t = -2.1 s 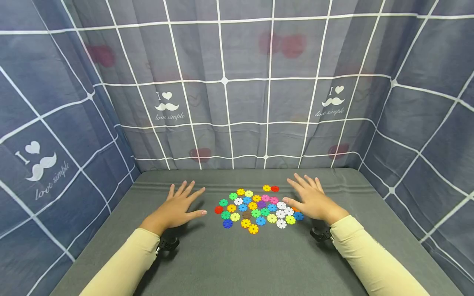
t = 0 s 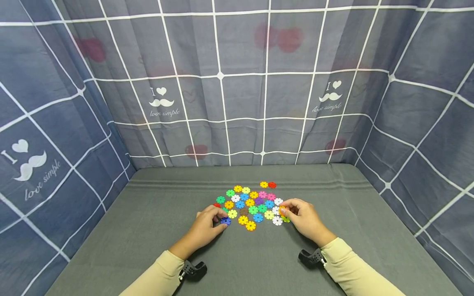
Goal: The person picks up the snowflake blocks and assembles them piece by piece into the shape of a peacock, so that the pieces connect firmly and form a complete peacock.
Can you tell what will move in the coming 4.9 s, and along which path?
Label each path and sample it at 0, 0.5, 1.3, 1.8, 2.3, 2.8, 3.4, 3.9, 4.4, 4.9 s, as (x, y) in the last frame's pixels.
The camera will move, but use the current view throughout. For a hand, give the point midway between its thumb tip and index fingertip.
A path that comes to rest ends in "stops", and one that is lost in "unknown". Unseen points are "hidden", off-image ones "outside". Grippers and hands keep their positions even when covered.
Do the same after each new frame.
dark blue snowflake block: (226, 221) (232, 222) (247, 230) (247, 231) (236, 214) (235, 213) (239, 221) (238, 222) (239, 221) (233, 216)
orange snowflake block: (282, 211) (269, 219) (257, 228) (255, 234) (243, 220) (241, 216) (244, 226) (244, 228) (246, 227) (241, 221)
orange snowflake block: (250, 225) (250, 225) (250, 225) (250, 225) (250, 225) (255, 223) (248, 220) (247, 224) (246, 221) (242, 215)
left hand: (225, 224) (230, 227) (246, 234) (247, 235) (237, 218) (234, 217) (238, 225) (239, 227) (239, 227) (234, 221)
right hand: (280, 211) (268, 222) (257, 230) (253, 235) (251, 227) (250, 226) (246, 222) (244, 226) (247, 218) (256, 221)

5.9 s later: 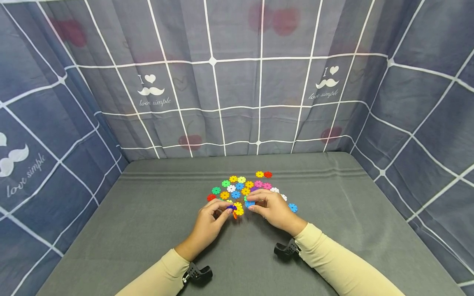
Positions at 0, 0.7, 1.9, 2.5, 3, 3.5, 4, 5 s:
dark blue snowflake block: (232, 208) (235, 212) (230, 207) (230, 205) (234, 209) (238, 213) (238, 216) (229, 204)
orange snowflake block: (239, 211) (242, 217) (239, 211) (239, 210) (239, 217) (242, 222) (240, 225) (235, 213)
light blue snowflake block: (250, 204) (244, 212) (237, 206) (238, 204) (242, 211) (244, 218) (243, 222) (238, 209)
white snowflake block: hidden hidden (267, 214) (267, 216) (254, 213) (247, 213) (245, 217) (235, 204)
left hand: (231, 210) (232, 214) (229, 209) (230, 208) (232, 212) (237, 217) (237, 219) (228, 208)
right hand: (246, 207) (241, 214) (257, 204) (265, 220) (251, 216) (245, 217) (243, 219) (262, 191)

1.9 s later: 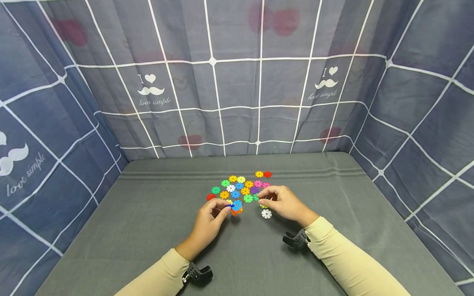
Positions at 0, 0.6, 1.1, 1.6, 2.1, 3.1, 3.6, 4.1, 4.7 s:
dark blue snowflake block: (230, 206) (230, 204) (233, 208) (238, 213) (237, 215) (228, 204) (227, 201) (232, 207) (233, 208)
orange snowflake block: (234, 213) (233, 213) (233, 218) (236, 222) (234, 224) (228, 214) (228, 212) (230, 215) (230, 216)
orange snowflake block: (239, 210) (238, 209) (239, 216) (241, 222) (240, 224) (234, 213) (234, 209) (236, 215) (235, 216)
light blue snowflake block: (237, 206) (238, 203) (242, 211) (244, 218) (243, 221) (238, 208) (237, 204) (241, 211) (241, 213)
white snowflake block: (267, 214) (267, 215) (254, 212) (247, 213) (245, 217) (235, 203) (234, 198) (239, 206) (241, 208)
left hand: (229, 209) (230, 208) (232, 211) (236, 217) (236, 219) (227, 207) (225, 204) (230, 209) (231, 210)
right hand: (256, 203) (264, 220) (251, 215) (244, 216) (243, 219) (262, 191) (262, 208) (262, 210) (251, 206)

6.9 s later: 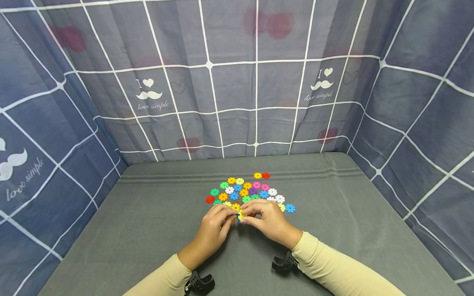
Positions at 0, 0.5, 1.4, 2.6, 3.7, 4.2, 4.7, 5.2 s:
dark blue snowflake block: (232, 212) (231, 210) (227, 206) (228, 206) (228, 212) (224, 204) (226, 206) (231, 211)
orange snowflake block: hidden (236, 216) (236, 208) (236, 206) (236, 208) (232, 203) (235, 207) (239, 209)
light blue snowflake block: (240, 219) (240, 212) (234, 199) (231, 202) (231, 207) (230, 204) (229, 202) (234, 206)
white snowflake block: hidden (239, 207) (229, 198) (225, 198) (225, 205) (220, 198) (225, 198) (228, 203)
pale yellow snowflake block: (241, 215) (234, 207) (224, 199) (221, 202) (220, 210) (216, 204) (220, 201) (223, 207)
white snowflake block: hidden hidden (270, 203) (243, 214) (242, 216) (240, 212) (240, 215) (244, 216)
light blue snowflake block: (290, 208) (290, 208) (290, 208) (290, 208) (290, 208) (289, 207) (288, 207) (256, 205)
left hand: (235, 218) (230, 213) (224, 209) (224, 209) (232, 218) (227, 212) (227, 214) (231, 215)
right hand: (239, 221) (249, 198) (268, 206) (241, 214) (239, 216) (255, 205) (287, 211) (256, 207)

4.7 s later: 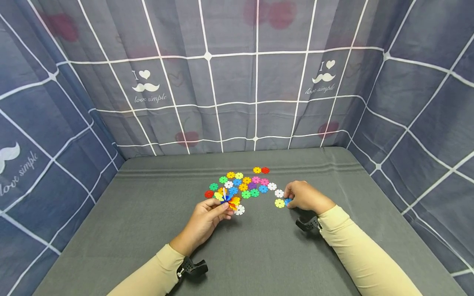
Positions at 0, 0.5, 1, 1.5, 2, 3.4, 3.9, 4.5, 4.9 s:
dark blue snowflake block: (225, 201) (230, 206) (232, 207) (230, 208) (230, 209) (233, 213) (234, 216) (234, 217) (231, 212)
orange snowflake block: (233, 207) (236, 211) (238, 212) (238, 214) (237, 217) (239, 221) stops
orange snowflake block: (234, 201) (239, 204) (240, 206) (238, 207) (238, 211) (243, 218) (242, 219) (242, 221) (240, 215)
light blue snowflake block: (228, 197) (234, 201) (235, 202) (233, 204) (233, 207) (242, 209) (241, 211) (241, 215) (238, 209)
white snowflake block: (224, 193) (227, 198) (228, 200) (227, 201) hidden (236, 207) (235, 209) (235, 211) (233, 205)
pale yellow snowflake block: (219, 196) (222, 202) (224, 203) (221, 205) (221, 208) (230, 207) (229, 210) (229, 212) (226, 206)
white snowflake block: (240, 210) (243, 211) (245, 213) (244, 215) (243, 217) (241, 223) stops
light blue snowflake block: (287, 201) (256, 200) (250, 203) (246, 207) (245, 208) (251, 214) (249, 218) (248, 220) (247, 215)
pale yellow snowflake block: (280, 203) hidden hidden hidden hidden (253, 204) (249, 208) (248, 211) (246, 205)
left hand: (226, 209) (230, 210) (232, 212) (232, 213) (233, 215) (234, 221) (236, 220) (237, 222) (232, 219)
right hand: (287, 206) (256, 202) (245, 206) (243, 210) (242, 211) (250, 207) (245, 211) (244, 215) (257, 190)

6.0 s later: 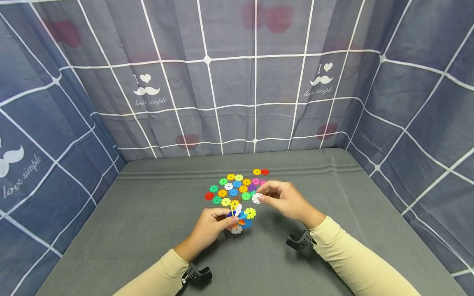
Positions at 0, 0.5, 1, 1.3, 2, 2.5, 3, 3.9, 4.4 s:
dark blue snowflake block: (231, 215) (234, 220) (234, 223) (234, 224) (228, 209) (228, 208) (230, 210) (239, 220) (239, 221)
orange snowflake block: (241, 222) (244, 230) (244, 232) (245, 234) (237, 214) (237, 213) (238, 218) (238, 232) (238, 233)
light blue snowflake block: (242, 216) (247, 224) (247, 226) (248, 228) (237, 207) (237, 206) (240, 211) (246, 230) (245, 231)
white snowflake block: (238, 210) (243, 217) (243, 220) (243, 222) (232, 203) (231, 202) (236, 205) (250, 220) (250, 220)
pale yellow snowflake block: (233, 210) (237, 216) (237, 219) (237, 220) (226, 204) (226, 203) (230, 205) (245, 216) (245, 218)
light blue snowflake block: (247, 224) (250, 229) (250, 231) (251, 234) (244, 215) (243, 213) (243, 221) (249, 232) (249, 233)
pale yellow snowflake block: (250, 213) (254, 220) (255, 223) (255, 226) (244, 203) (243, 202) (247, 209) (257, 225) (256, 225)
white snowflake block: (257, 198) (248, 212) (247, 216) (246, 218) (235, 195) (234, 194) (241, 198) (256, 217) (256, 217)
green snowflake block: (254, 194) (254, 194) (254, 194) (254, 194) (254, 194) (255, 195) (262, 207) (248, 208) (246, 212)
left hand: (235, 224) (241, 228) (242, 230) (242, 231) (230, 217) (229, 213) (233, 218) (241, 229) (242, 231)
right hand: (257, 199) (247, 211) (246, 216) (246, 219) (258, 197) (255, 205) (259, 207) (245, 207) (244, 211)

